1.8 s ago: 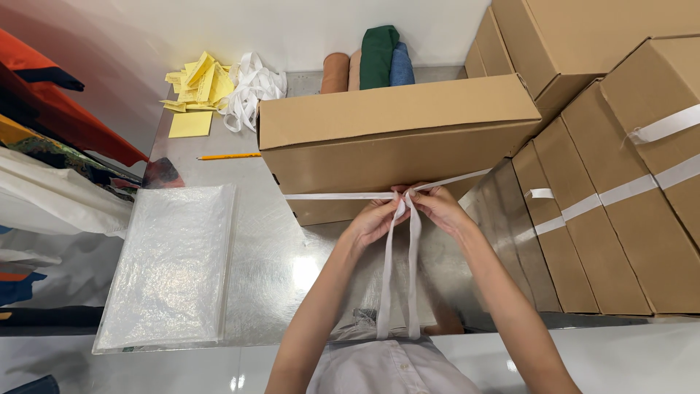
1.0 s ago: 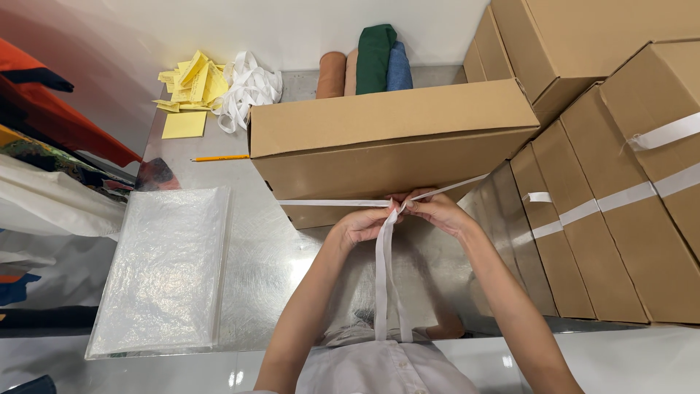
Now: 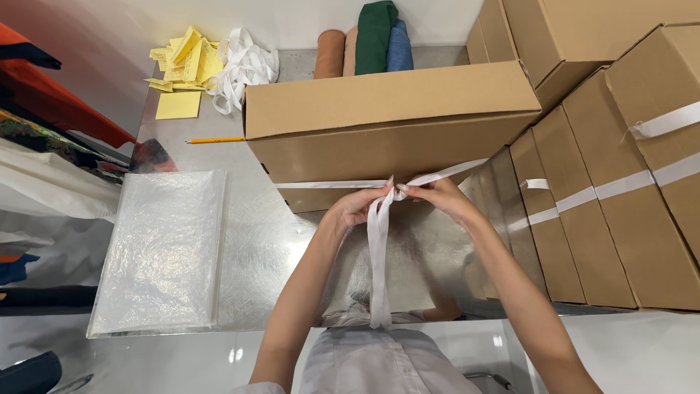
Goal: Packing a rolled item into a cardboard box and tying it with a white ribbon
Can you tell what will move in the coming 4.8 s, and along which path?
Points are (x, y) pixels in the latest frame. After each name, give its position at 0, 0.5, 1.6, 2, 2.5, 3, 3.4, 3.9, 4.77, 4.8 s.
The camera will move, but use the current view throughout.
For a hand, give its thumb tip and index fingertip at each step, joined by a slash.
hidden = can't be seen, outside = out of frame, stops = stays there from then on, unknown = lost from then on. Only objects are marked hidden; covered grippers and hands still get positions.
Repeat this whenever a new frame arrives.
left hand: (392, 183)/(393, 199) (395, 180)/(404, 188) (398, 181)/(392, 191) (391, 182)/(389, 185) (391, 185)/(379, 193) (392, 181)/(383, 188) (395, 177)/(388, 177) (394, 176)/(386, 175) (368, 205)/(371, 212) (376, 209)/(382, 214)
right hand: (401, 189)/(401, 189) (391, 182)/(394, 186) (418, 172)/(422, 175) (379, 209)/(384, 201) (437, 251)/(436, 255) (464, 256)/(469, 241) (396, 179)/(389, 183) (385, 182)/(393, 188) stops

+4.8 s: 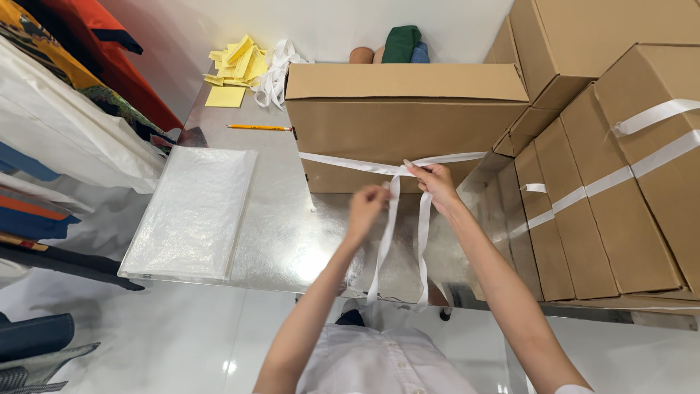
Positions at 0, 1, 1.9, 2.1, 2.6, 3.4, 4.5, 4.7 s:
white ribbon: (400, 171) (403, 172) (399, 167) (399, 165) (390, 161) (398, 164) (401, 172) (400, 173)
left hand: (388, 188)/(393, 196) (387, 175)/(389, 177) (381, 167)/(390, 175) (380, 167)/(391, 175) (381, 160)/(387, 155) (437, 91)/(436, 97) (424, 74)/(416, 72) (426, 72)/(413, 70)
right hand: (402, 161)/(406, 167) (405, 162)/(410, 169) (418, 165)/(422, 163) (418, 159)/(421, 161) (413, 167)/(419, 173) (394, 183)/(390, 193) (400, 202)/(409, 203) (397, 202)/(406, 204)

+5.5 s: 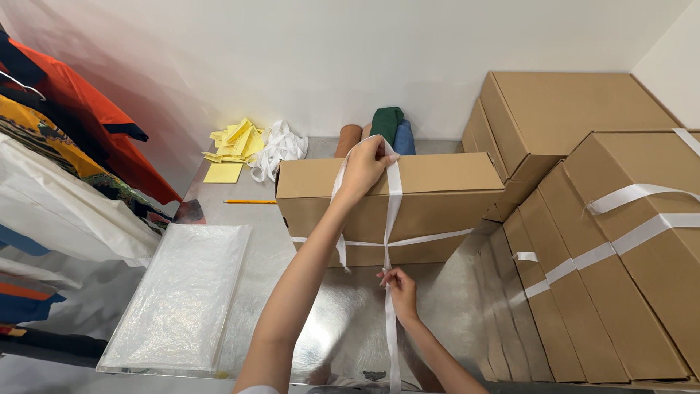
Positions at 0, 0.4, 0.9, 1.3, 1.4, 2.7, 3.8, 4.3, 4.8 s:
brown cardboard box: (387, 208) (387, 208) (387, 208) (390, 211) (389, 211) (360, 217) (360, 295) (388, 274) (376, 279)
white ribbon: (386, 244) (386, 250) (387, 249) (387, 250) (386, 250) (353, 268) (371, 251) (374, 254) (381, 270)
left hand: (394, 159)/(386, 155) (397, 168)/(384, 157) (396, 165)/(394, 157) (405, 191)/(395, 166) (411, 211)/(393, 168) (272, 290)/(255, 220) (334, 354)/(342, 280) (391, 344)/(402, 316) (390, 354)/(391, 333)
right hand: (389, 274)/(384, 282) (392, 277)/(386, 285) (389, 275)/(388, 278) (389, 275)/(385, 273) (390, 276)/(384, 275) (436, 251)/(429, 241) (395, 213)/(397, 213) (369, 221)/(372, 218) (377, 255)/(382, 258)

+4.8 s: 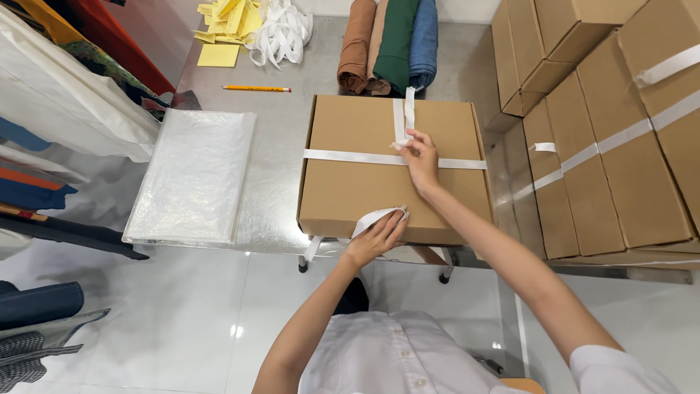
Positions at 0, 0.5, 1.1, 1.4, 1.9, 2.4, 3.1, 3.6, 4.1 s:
left hand: (404, 236)/(407, 217) (398, 208)/(402, 198) (396, 145)/(392, 134) (402, 125)/(396, 116) (393, 102)/(375, 74) (400, 148)/(399, 153) (402, 144)/(400, 152) (409, 145)/(403, 146) (405, 140)/(401, 142)
right hand: (395, 146)/(400, 149) (396, 160)/(399, 161) (403, 156)/(401, 157) (402, 156)/(401, 157) (401, 156)/(399, 155) (401, 157)/(398, 156) (403, 157)/(401, 157) (381, 170)/(381, 171) (416, 163)/(412, 150)

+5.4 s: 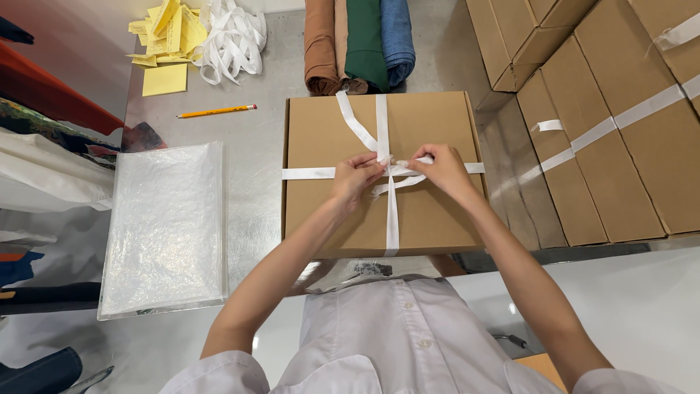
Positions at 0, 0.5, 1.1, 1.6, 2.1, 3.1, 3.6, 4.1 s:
left hand: (385, 161)/(378, 157) (376, 163)/(370, 163) (371, 163)/(360, 167) (371, 166)/(368, 171) (378, 164)/(374, 168) (377, 166)/(373, 169) (373, 161)/(369, 168) (371, 164)/(371, 168)
right hand: (407, 167)/(412, 164) (399, 166)/(406, 163) (402, 164)/(409, 164) (413, 175)/(422, 179) (415, 171)/(424, 170) (400, 181)/(404, 184) (400, 172)/(408, 170) (401, 168)/(394, 167)

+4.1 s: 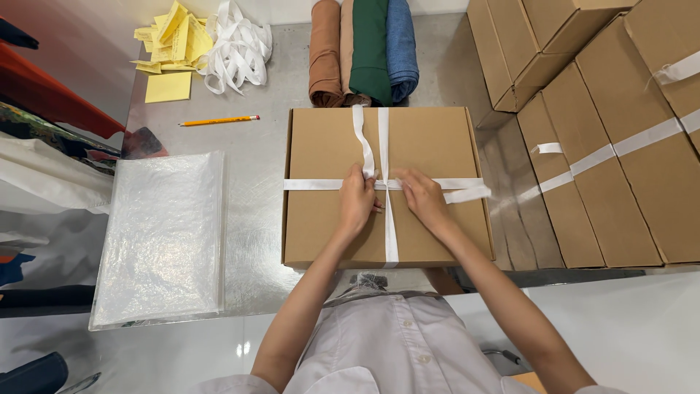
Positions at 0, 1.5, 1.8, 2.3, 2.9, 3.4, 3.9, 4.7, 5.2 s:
left hand: (372, 177)/(372, 181) (365, 190)/(358, 174) (367, 192)/(359, 188) (368, 185)/(371, 185) (368, 156)/(375, 150) (365, 151)/(377, 153) (372, 146)/(374, 148) (370, 148)/(379, 155) (337, 160)/(334, 149)

